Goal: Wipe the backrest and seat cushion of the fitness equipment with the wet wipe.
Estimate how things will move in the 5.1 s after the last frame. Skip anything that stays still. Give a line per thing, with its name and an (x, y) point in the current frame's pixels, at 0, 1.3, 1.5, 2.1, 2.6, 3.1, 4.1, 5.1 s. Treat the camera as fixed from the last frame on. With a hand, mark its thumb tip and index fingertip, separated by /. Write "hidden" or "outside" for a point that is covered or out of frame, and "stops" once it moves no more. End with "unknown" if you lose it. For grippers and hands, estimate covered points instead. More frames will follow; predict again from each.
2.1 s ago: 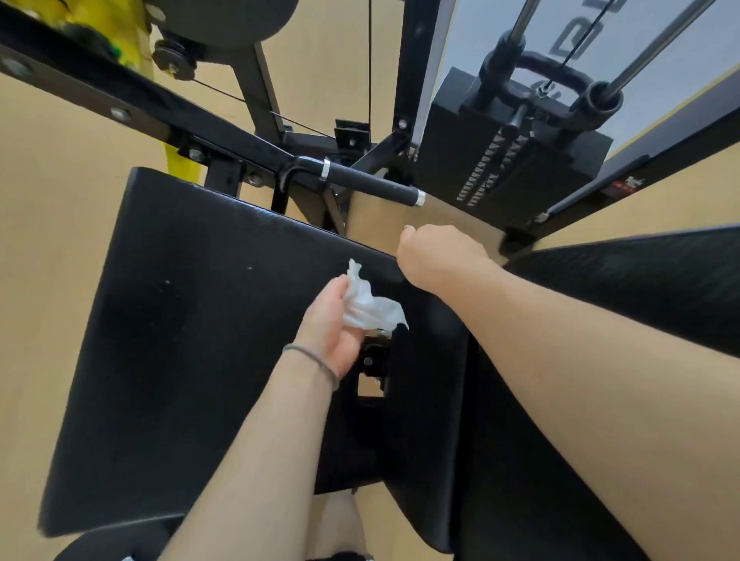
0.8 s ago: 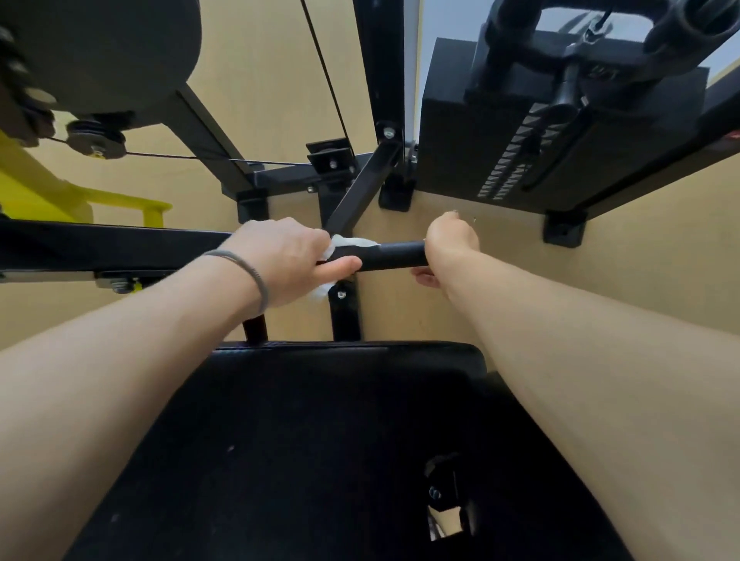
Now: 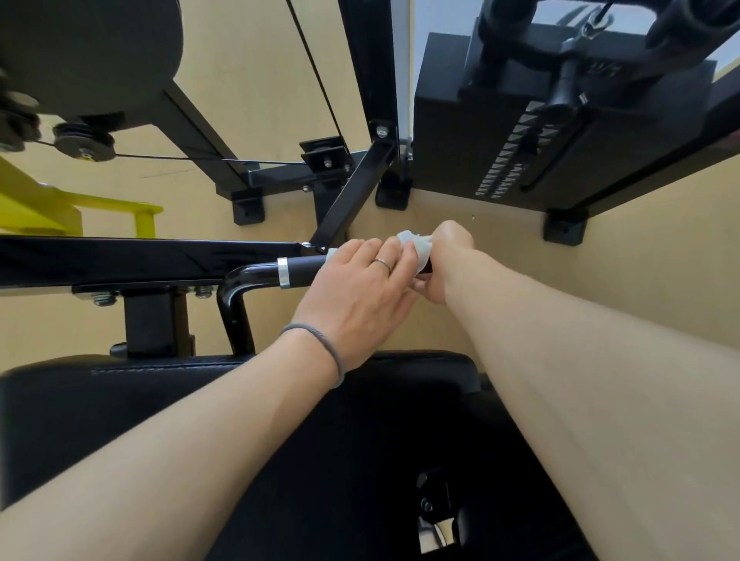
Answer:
white wet wipe: (410, 246) (261, 258) (243, 254) (162, 508) (235, 524) outside (219, 423) (135, 459)
left hand: (410, 282)/(400, 242) (228, 244)/(261, 281) (227, 266)/(245, 276) (161, 560)/(145, 501) (288, 530)/(286, 546) outside (271, 436)/(269, 434) (200, 447)/(200, 453)
right hand: (432, 244)/(409, 242) (425, 196)/(414, 228) (425, 197)/(419, 227) (290, 318)/(299, 289) (279, 413)/(282, 354) (277, 413)/(281, 352) (290, 401)/(281, 351) (336, 365)/(342, 367)

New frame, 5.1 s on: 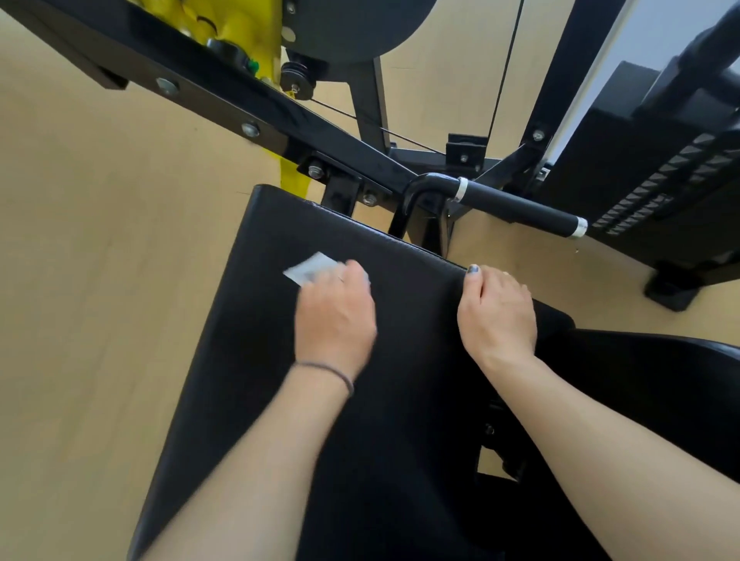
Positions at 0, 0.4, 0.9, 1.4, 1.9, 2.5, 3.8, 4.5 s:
white wet wipe: (318, 272) (205, 412) (226, 537) outside outside outside outside outside
left hand: (360, 284)/(356, 291) (252, 400)/(252, 419) (276, 520)/(269, 531) outside outside outside outside outside
right hand: (478, 266)/(467, 282) (318, 362)/(317, 326) (345, 550)/(342, 486) outside outside outside outside outside

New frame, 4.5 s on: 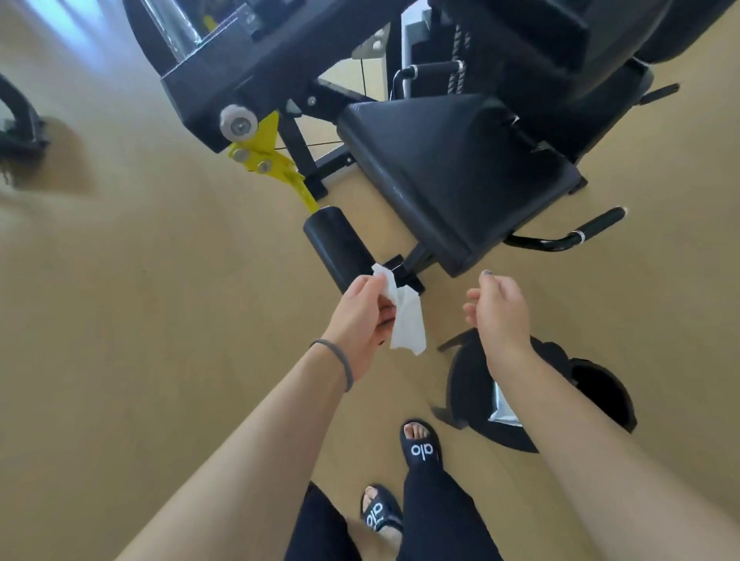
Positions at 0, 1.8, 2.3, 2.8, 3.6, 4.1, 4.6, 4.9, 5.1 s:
white wet wipe: (401, 310) (438, 227) (431, 217) (425, 207) (369, 138) (357, 119) (356, 124) (348, 140) (388, 173)
left hand: (385, 280)/(389, 294) (431, 239)/(440, 213) unknown

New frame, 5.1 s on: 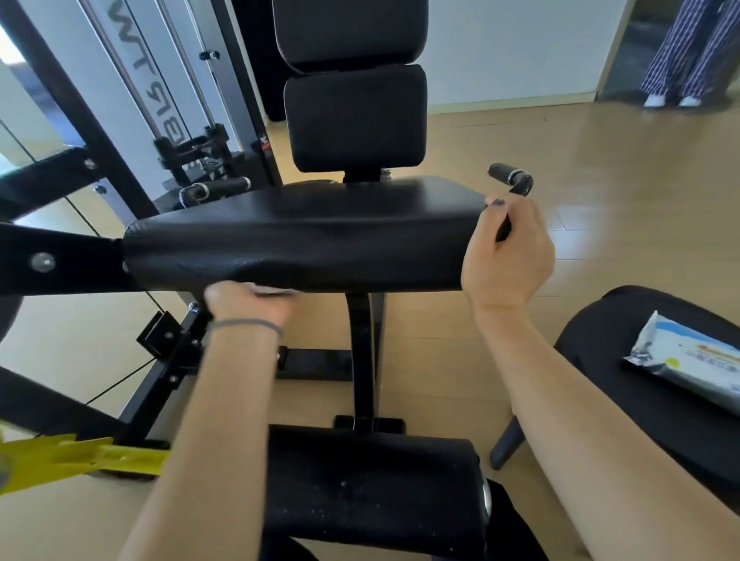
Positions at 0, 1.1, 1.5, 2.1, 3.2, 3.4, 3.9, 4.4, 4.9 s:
white wet wipe: (266, 289) (447, 302) (420, 298) (381, 294) (362, 467) (441, 475) (447, 481) (422, 482) (377, 471)
left hand: (247, 276)/(263, 278) (469, 299)/(463, 306) (459, 282)/(446, 270) (420, 285)/(394, 302) (404, 473)/(383, 435) (487, 501)/(473, 463) (473, 509)/(460, 470) (446, 503)/(448, 460) (388, 483)/(396, 444)
right hand: (507, 207)/(487, 210) (500, 202)/(484, 215) (499, 202)/(485, 219) (503, 206)/(494, 221) (466, 410)/(432, 427) (467, 411)/(432, 436) (464, 411)/(446, 445) (455, 411)/(439, 447) (431, 416)/(435, 440)

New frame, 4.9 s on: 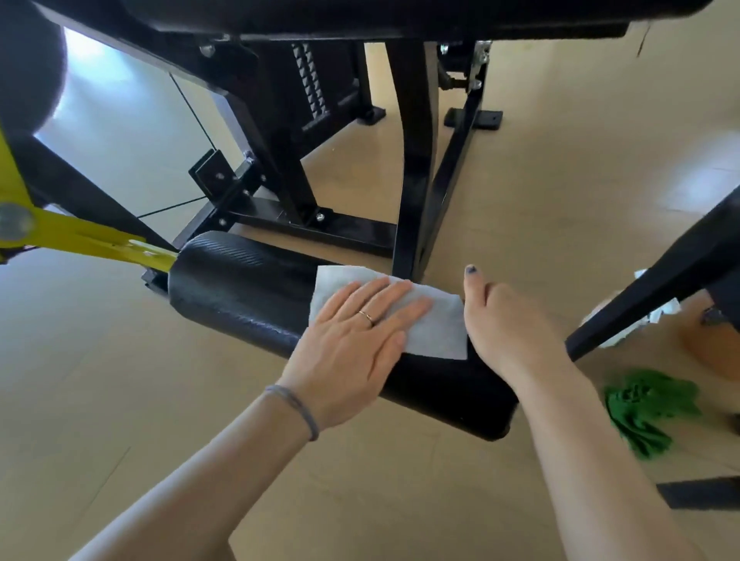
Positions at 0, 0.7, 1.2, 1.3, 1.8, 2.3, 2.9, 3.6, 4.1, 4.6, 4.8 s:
white wet wipe: (387, 312) (208, 252) (270, 293) (192, 288) (258, 348) (454, 428) (421, 331) (457, 375) (317, 292) (277, 273) (390, 309)
black cylindrical roller pad: (341, 330) (344, 326) (351, 323) (355, 325) (346, 318) (340, 314) (333, 309) (330, 307) (331, 320) stops
left hand: (398, 326)/(420, 291) (221, 260)/(236, 237) (277, 322)/(263, 286) (222, 311)/(192, 295) (234, 301)/(267, 281) (429, 380)/(453, 352) (433, 340)/(435, 297) (521, 447)/(529, 387) (346, 301)/(339, 269) (293, 283)/(299, 260) (406, 330)/(410, 295)
right hand: (476, 271)/(474, 308) (412, 263)/(424, 312) (433, 260)/(442, 310) (450, 268)/(458, 319) (457, 267)/(466, 317) (473, 261)/(479, 317) (488, 251)/(466, 286) (519, 267)/(466, 297) (514, 299)/(471, 299) (542, 309)/(520, 305) (547, 325)/(511, 318)

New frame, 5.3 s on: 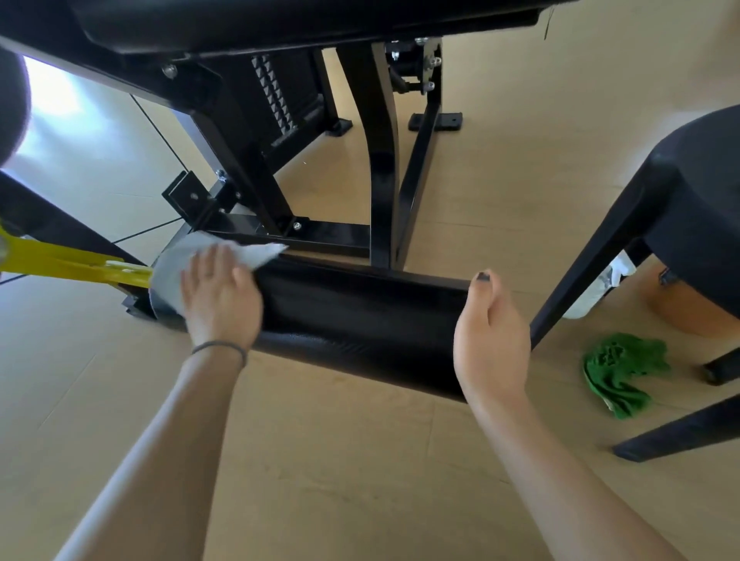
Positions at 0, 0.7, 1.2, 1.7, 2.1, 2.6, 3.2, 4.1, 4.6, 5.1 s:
white wet wipe: (208, 264) (307, 277) (415, 311) (400, 298) (307, 285) (196, 275) (212, 273) (308, 276) (316, 284) (290, 272)
left hand: (232, 267)/(231, 248) (329, 283)/(334, 264) (338, 274)/(331, 256) (477, 295)/(468, 276) (364, 289)/(364, 267) (237, 262)/(245, 248) (267, 257)/(278, 243) (346, 291)/(363, 269) (357, 292)/(372, 269) (320, 280)/(344, 264)
right hand: (487, 277)/(465, 298) (506, 302)/(493, 279) (505, 278)/(473, 301) (511, 280)/(487, 272) (502, 286)/(472, 285) (491, 305)/(499, 273) (496, 314)/(489, 282) (494, 269)/(466, 295) (530, 290)/(511, 266) (499, 292)/(463, 304)

